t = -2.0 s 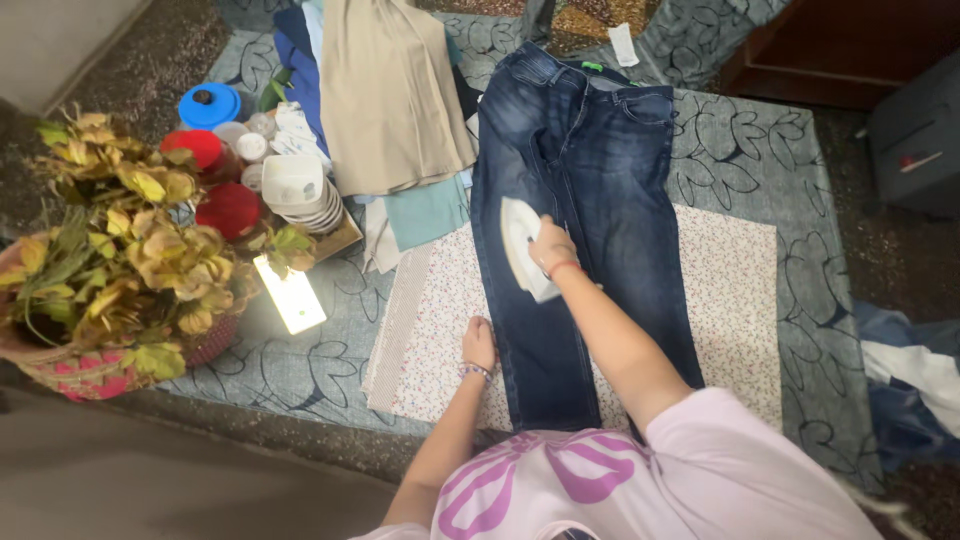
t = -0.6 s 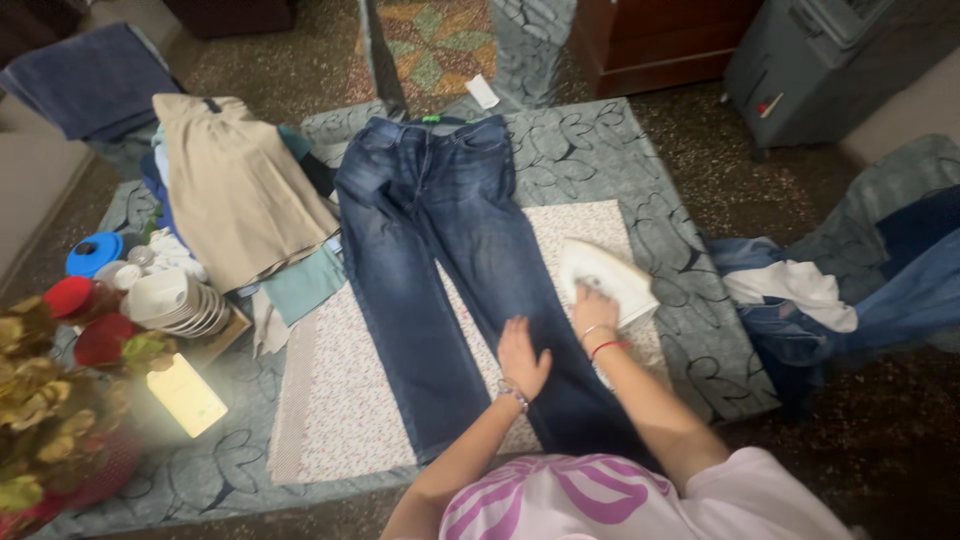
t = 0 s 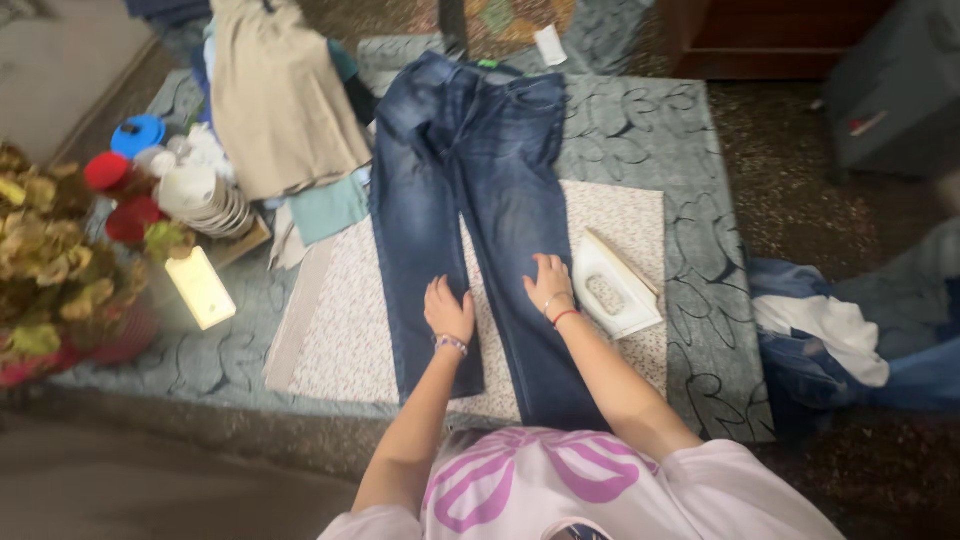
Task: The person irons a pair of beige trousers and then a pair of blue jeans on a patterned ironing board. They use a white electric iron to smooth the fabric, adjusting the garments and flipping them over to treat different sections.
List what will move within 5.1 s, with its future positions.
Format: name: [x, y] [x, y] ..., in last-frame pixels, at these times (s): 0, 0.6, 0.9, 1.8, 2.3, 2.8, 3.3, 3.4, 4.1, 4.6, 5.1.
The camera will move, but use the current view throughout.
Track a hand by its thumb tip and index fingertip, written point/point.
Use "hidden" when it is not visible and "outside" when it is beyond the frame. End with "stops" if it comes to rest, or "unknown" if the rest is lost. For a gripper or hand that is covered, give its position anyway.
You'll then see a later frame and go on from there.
blue jeans: [473, 210] [466, 206] [466, 202] [442, 237] [449, 248] [488, 268] [493, 265] [493, 266] [493, 260] [488, 264] [481, 271]
left hand: [469, 294]/[443, 276] [390, 265]/[372, 272] [394, 243]/[382, 249] [416, 380]/[393, 350] [383, 346]/[386, 342] [499, 353]/[478, 343] [486, 338]/[486, 339] [492, 338]/[488, 338] [492, 324]/[489, 322] [482, 295]/[472, 300] [474, 299]/[457, 300]
right hand: [526, 278]/[536, 254] [524, 226]/[553, 210] [535, 200]/[548, 195] [511, 359]/[502, 336] [510, 356]/[499, 336] [588, 345]/[607, 341] [565, 384]/[585, 352] [557, 393]/[570, 352] [542, 368]/[546, 351] [576, 329]/[576, 335] [581, 326]/[586, 313]

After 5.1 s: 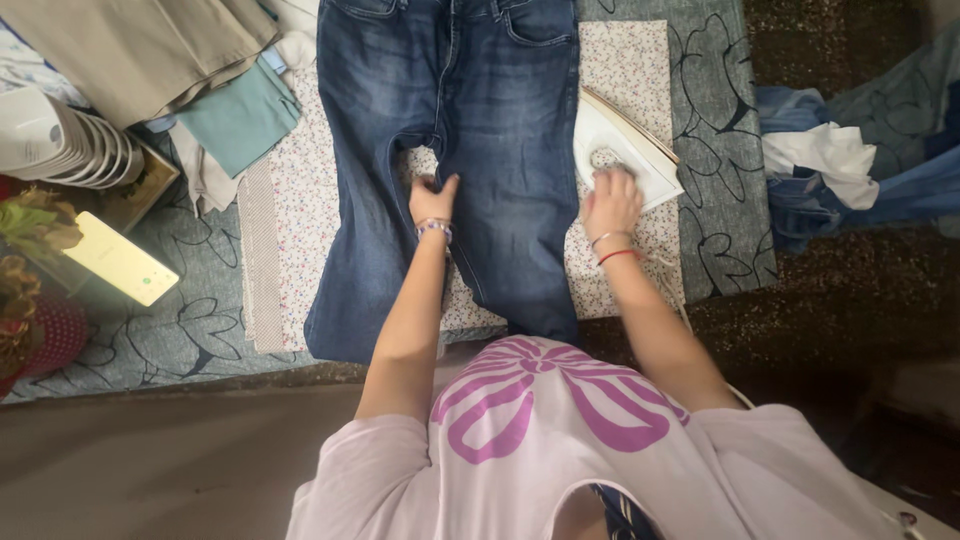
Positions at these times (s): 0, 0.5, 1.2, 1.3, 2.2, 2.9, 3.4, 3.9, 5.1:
white electric iron: [622, 153] [520, 214] [497, 222] [500, 166] [514, 174] [557, 123] [562, 133] [550, 202] [525, 191]
left hand: [453, 178]/[431, 181] [457, 227]/[430, 210] [456, 225]/[435, 219] [450, 228]/[434, 216] [449, 219]/[441, 217] [558, 269]/[566, 264] [568, 262]/[565, 259] [503, 236]/[490, 203] [456, 166]/[446, 169]
right hand: [587, 192]/[593, 177] [532, 203]/[550, 190] [506, 209]/[523, 188] [501, 156]/[522, 139] [511, 155]/[529, 152] [551, 106]/[562, 100] [557, 121]/[562, 109] [555, 199]/[566, 183] [528, 184]/[546, 168]

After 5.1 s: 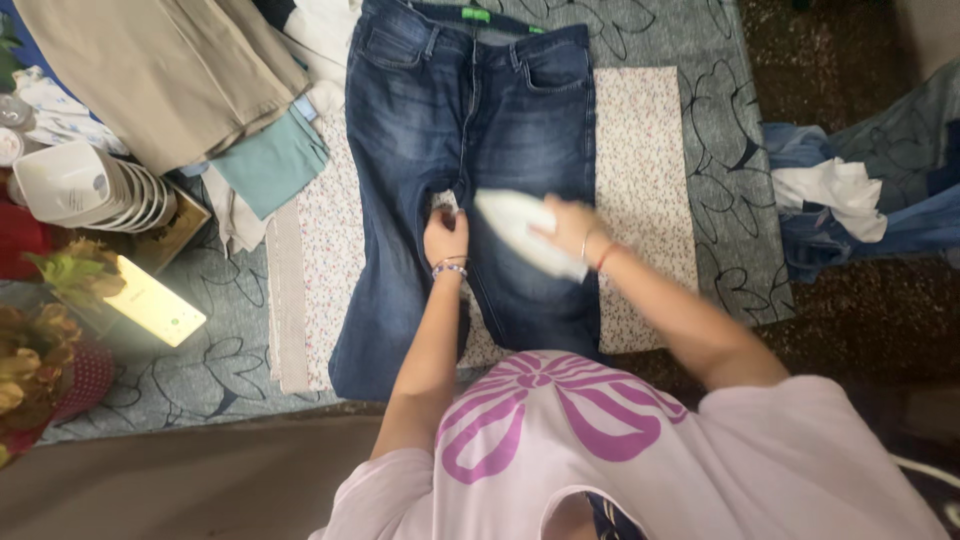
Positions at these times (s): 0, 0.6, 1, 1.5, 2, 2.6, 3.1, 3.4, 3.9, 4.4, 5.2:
white electric iron: [530, 233] [509, 179] [497, 134] [510, 165] [541, 192] [542, 190] [536, 201] [544, 108] [509, 173] [513, 217] [579, 225]
blue jeans: [468, 180] [462, 157] [461, 169] [437, 140] [437, 140] [437, 140] [437, 140] [437, 140] [437, 140] [437, 140] [445, 191]
left hand: [463, 210]/[454, 213] [454, 174]/[449, 175] [452, 189]/[440, 190] [464, 178]/[459, 173] [501, 198]/[492, 162] [499, 200]/[488, 163] [501, 201]/[478, 166] [500, 204]/[479, 169] [490, 230]/[466, 199] [496, 237]/[464, 205] [493, 255]/[457, 244]
right hand: [532, 225]/[549, 210] [506, 166]/[520, 166] [491, 120]/[508, 122] [511, 151]/[532, 147] [543, 174]/[567, 171] [543, 172]/[569, 163] [541, 186]/[555, 177] [544, 101]/[562, 95] [513, 166]/[526, 147] [520, 212]/[525, 186] [587, 221]/[587, 204]

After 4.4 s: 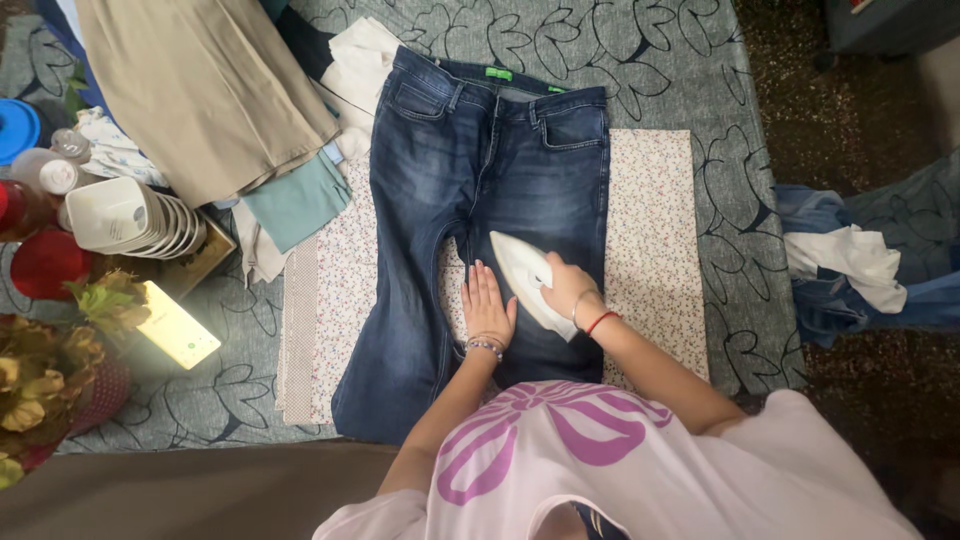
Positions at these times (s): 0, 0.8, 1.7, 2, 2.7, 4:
white electric iron: [533, 282] [599, 293] [506, 251] [510, 245] [520, 221] [438, 192]
blue jeans: [473, 222] [468, 268] [427, 286] [428, 287] [452, 301] [448, 225]
left hand: [515, 299]/[485, 267] [512, 316]/[477, 302] [576, 341]/[567, 321] [464, 312]/[433, 284] [415, 321]/[404, 320] [369, 278]/[357, 275]
right hand: [540, 277]/[546, 252] [607, 290]/[607, 272] [527, 264]/[530, 249] [521, 252]/[527, 236] [527, 214]/[533, 205] [441, 188]/[453, 169]

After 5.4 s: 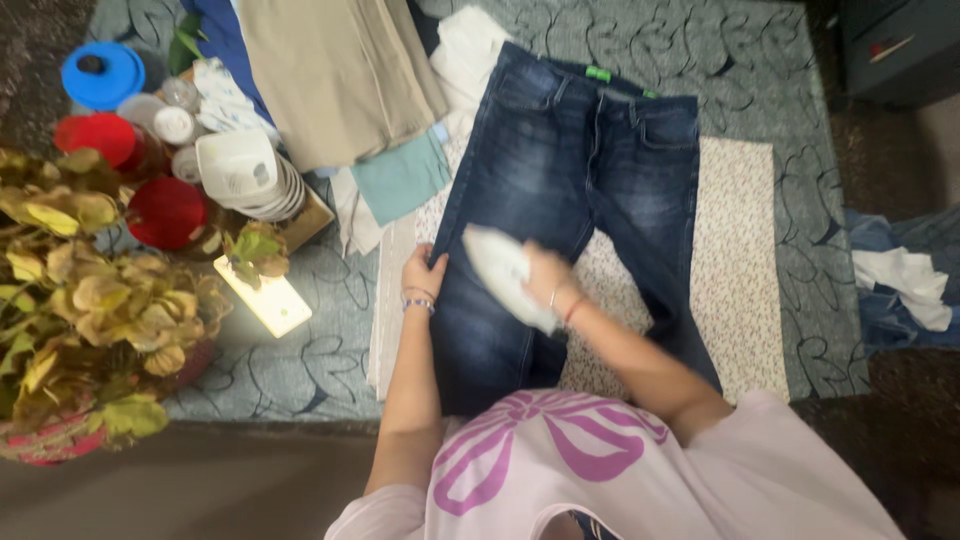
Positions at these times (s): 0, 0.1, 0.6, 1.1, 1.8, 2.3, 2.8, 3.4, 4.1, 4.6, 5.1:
white electric iron: [510, 276] [504, 276] [498, 247] [515, 196] [512, 192] [517, 202] [650, 247] [749, 281] [771, 290] stops
blue jeans: [578, 218] [576, 219] [574, 206] [578, 210] [578, 198] [580, 206] [558, 219] [543, 237] [565, 239] [499, 248] [516, 289]
left hand: [446, 256]/[433, 250] [445, 256]/[432, 249] [440, 253]/[430, 248] [439, 256]/[429, 248] [437, 252]/[431, 243] [442, 249]/[434, 239] [449, 259]/[423, 240] [658, 328]/[664, 306] [628, 297]/[640, 285] [504, 339]/[486, 306] [510, 331]/[513, 299]
right hand: [524, 266]/[531, 242] [522, 268]/[526, 242] [509, 233]/[516, 215] [515, 185]/[522, 169] [518, 176]/[525, 156] [514, 193]/[520, 178] [643, 244]/[660, 237] [748, 272]/[735, 280] [742, 276]/[752, 270] [565, 208]/[576, 177] [564, 254]/[568, 219]

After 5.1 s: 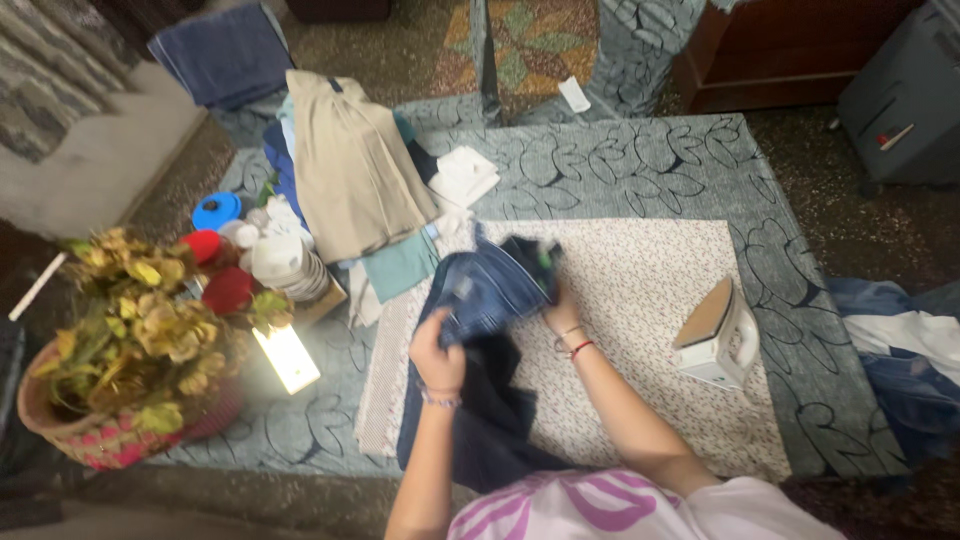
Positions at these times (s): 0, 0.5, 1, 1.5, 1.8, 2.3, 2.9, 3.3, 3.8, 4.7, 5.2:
white electric iron: [717, 336] [717, 336] [717, 336] [717, 336] [717, 336] [717, 336] [717, 336] [717, 336] [717, 336] [717, 336] [711, 294]
blue jeans: [480, 322] [437, 362] [486, 330] [529, 245] [534, 229] [544, 256] [541, 252] [542, 258] [552, 162] [532, 257] [518, 238]
left hand: [448, 336]/[447, 307] [314, 468]/[321, 432] [352, 250]/[320, 213] [471, 243]/[435, 225] [533, 357]/[497, 330] [481, 350]/[478, 334] [562, 367]/[542, 342] [559, 381]/[572, 366] [555, 191]/[539, 150] [550, 367]/[534, 347] [603, 374]/[605, 363]
right hand: [527, 295]/[532, 268] [520, 248]/[535, 214] [569, 123]/[632, 55] [592, 225]/[623, 188] [562, 355]/[574, 330] [588, 288]/[584, 286] [624, 277]/[614, 268] [632, 328]/[618, 325] [625, 184]/[637, 140] [618, 369]/[619, 362] [701, 321]/[707, 318]

